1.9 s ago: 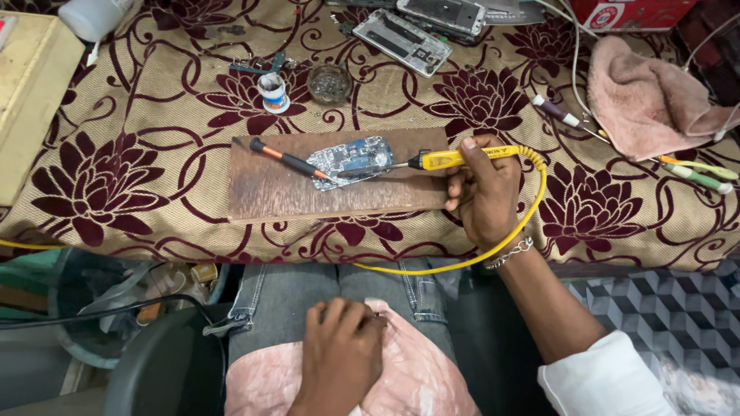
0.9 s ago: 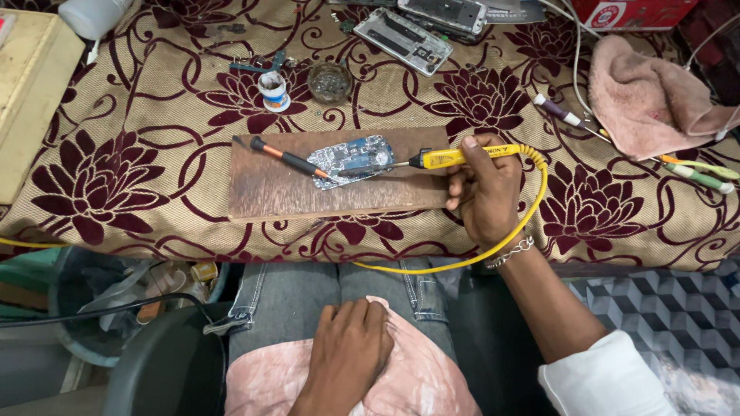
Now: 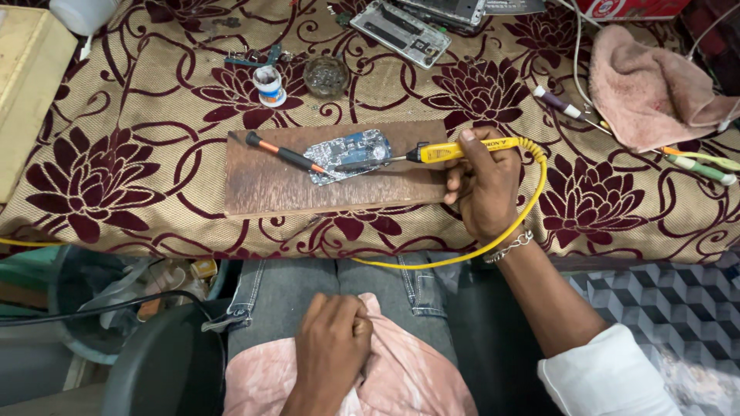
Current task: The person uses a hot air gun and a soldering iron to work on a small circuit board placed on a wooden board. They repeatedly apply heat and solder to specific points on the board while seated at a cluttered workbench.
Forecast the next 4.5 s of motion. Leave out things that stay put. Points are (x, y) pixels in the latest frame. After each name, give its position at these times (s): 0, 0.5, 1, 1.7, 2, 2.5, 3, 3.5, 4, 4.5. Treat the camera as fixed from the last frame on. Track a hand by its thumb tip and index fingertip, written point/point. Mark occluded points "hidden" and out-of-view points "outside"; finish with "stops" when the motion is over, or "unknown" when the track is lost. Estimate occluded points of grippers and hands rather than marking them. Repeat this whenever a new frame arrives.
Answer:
left hand: (358, 317)/(357, 315) (317, 294)/(317, 295) (353, 321)/(352, 311) (359, 319)/(353, 315) (353, 315)/(348, 312) (350, 309)/(343, 308) (332, 294)/(331, 303) (354, 315)/(348, 286) (370, 343)/(372, 304) (406, 395)/(414, 328)

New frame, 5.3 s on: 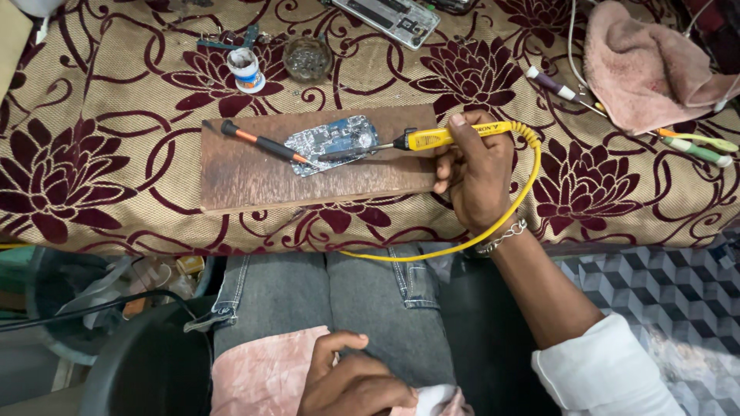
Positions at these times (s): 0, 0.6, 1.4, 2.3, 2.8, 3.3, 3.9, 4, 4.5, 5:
left hand: (409, 401)/(402, 394) (379, 364)/(376, 338) (397, 397)/(402, 330) (387, 374)/(385, 313) (370, 314)/(360, 290) (376, 313)/(371, 303) (379, 306)/(370, 292) (378, 305)/(369, 291) (347, 287)/(347, 283) (362, 309)/(364, 299)

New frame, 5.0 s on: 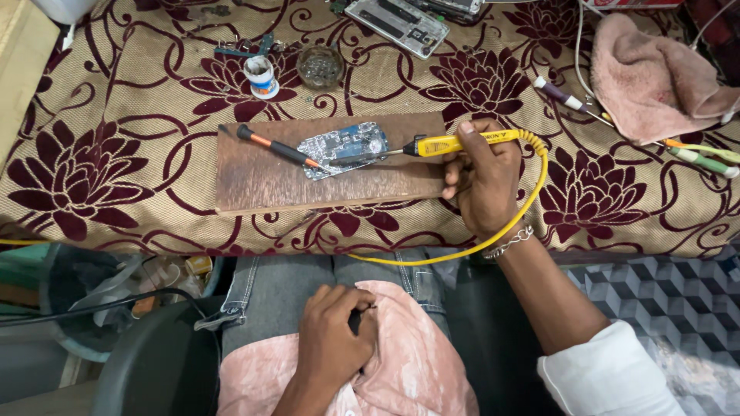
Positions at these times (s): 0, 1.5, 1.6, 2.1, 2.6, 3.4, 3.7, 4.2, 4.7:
left hand: (367, 314)/(369, 304) (358, 304)/(350, 300) (351, 296)/(344, 294) (361, 306)/(360, 295) (366, 304)/(363, 295) (351, 293)/(347, 289) (348, 288)/(347, 293) (364, 305)/(362, 295) (359, 301)/(353, 297)

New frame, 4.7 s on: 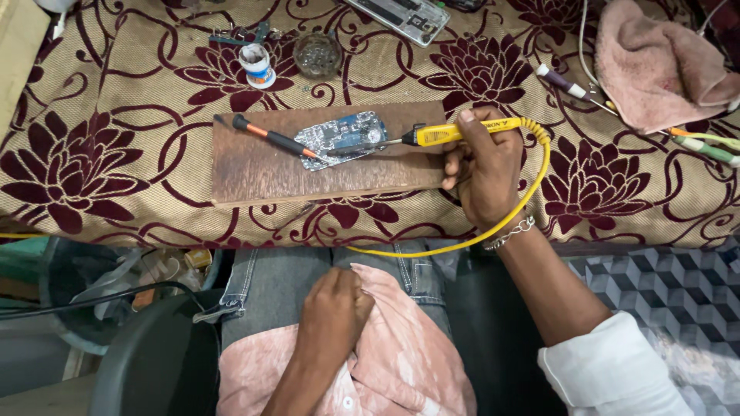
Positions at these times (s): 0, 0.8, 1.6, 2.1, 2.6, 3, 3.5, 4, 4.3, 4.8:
left hand: (359, 293)/(353, 289) (346, 275)/(331, 269) (345, 282)/(342, 276) (354, 284)/(351, 277) (353, 285)/(350, 278) (354, 284)/(351, 278) (355, 283)/(351, 278) (341, 273)/(339, 271) (349, 279)/(347, 274) (356, 283)/(351, 276)

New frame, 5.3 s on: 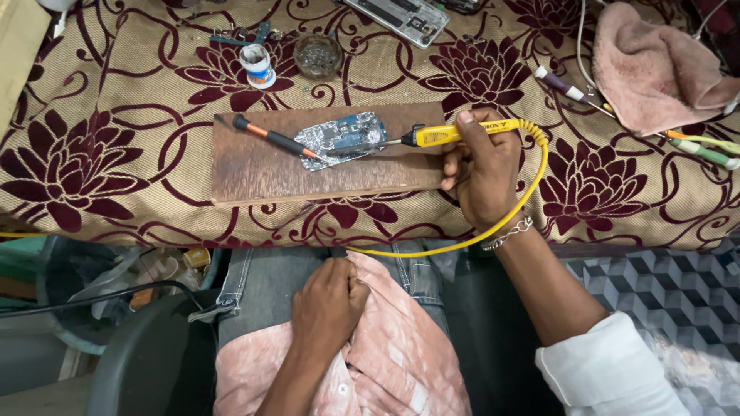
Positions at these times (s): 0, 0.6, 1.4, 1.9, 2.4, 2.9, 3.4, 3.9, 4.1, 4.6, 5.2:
yellow soldering iron: (441, 135) (441, 135) (441, 136) (442, 136) (442, 135) (443, 136) (442, 137) (440, 137) (439, 137) (435, 140) (424, 146)
left hand: (355, 281)/(347, 281) (339, 267)/(330, 267) (354, 286)/(347, 262) (359, 296)/(356, 301) (362, 300)/(362, 277) (363, 303)/(363, 281) (362, 300)/(358, 306) (361, 299)/(350, 306) (357, 298)/(350, 304) (302, 282)/(306, 283) (264, 145)/(242, 140)
right hand: (466, 115)/(459, 127) (464, 115)/(458, 126) (465, 115)/(459, 126) (468, 115)/(460, 125) (468, 114)/(460, 125) (469, 114)/(461, 125) (466, 115)/(459, 127) (464, 116)/(459, 128) (464, 116)/(458, 128) (456, 120)/(451, 132) (443, 130)/(435, 140)

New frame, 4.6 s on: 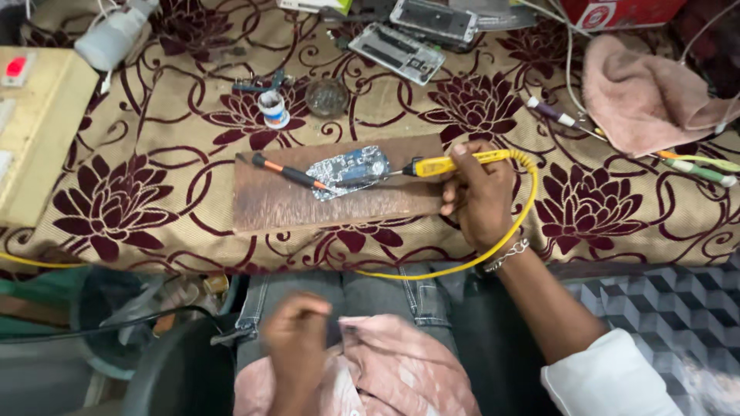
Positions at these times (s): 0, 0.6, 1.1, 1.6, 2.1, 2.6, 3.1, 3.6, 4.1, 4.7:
black and orange screwdriver: (291, 173) (290, 184) (266, 185) (279, 149) (294, 155) (284, 155) (288, 153) (299, 157) stops
small blue circuit board: (348, 172) (348, 172) (348, 172) (348, 172) (348, 172) (348, 172) (358, 172) (361, 173) (360, 171) (358, 160)
left hand: (315, 305)/(319, 306) (279, 176)/(259, 171) (268, 185)/(244, 171) (281, 142)/(262, 131) (287, 139)/(267, 117) (267, 139)/(254, 116) (259, 136)/(258, 128) (284, 144)/(272, 131) stops
right hand: (458, 147)/(454, 158) (446, 156)/(439, 165) (444, 158)/(436, 170) (450, 155)/(442, 166) (448, 152)/(442, 162) (448, 151)/(440, 166) (450, 152)/(441, 163) (450, 152)/(443, 164) (454, 149)/(443, 161) (453, 152)/(443, 156)

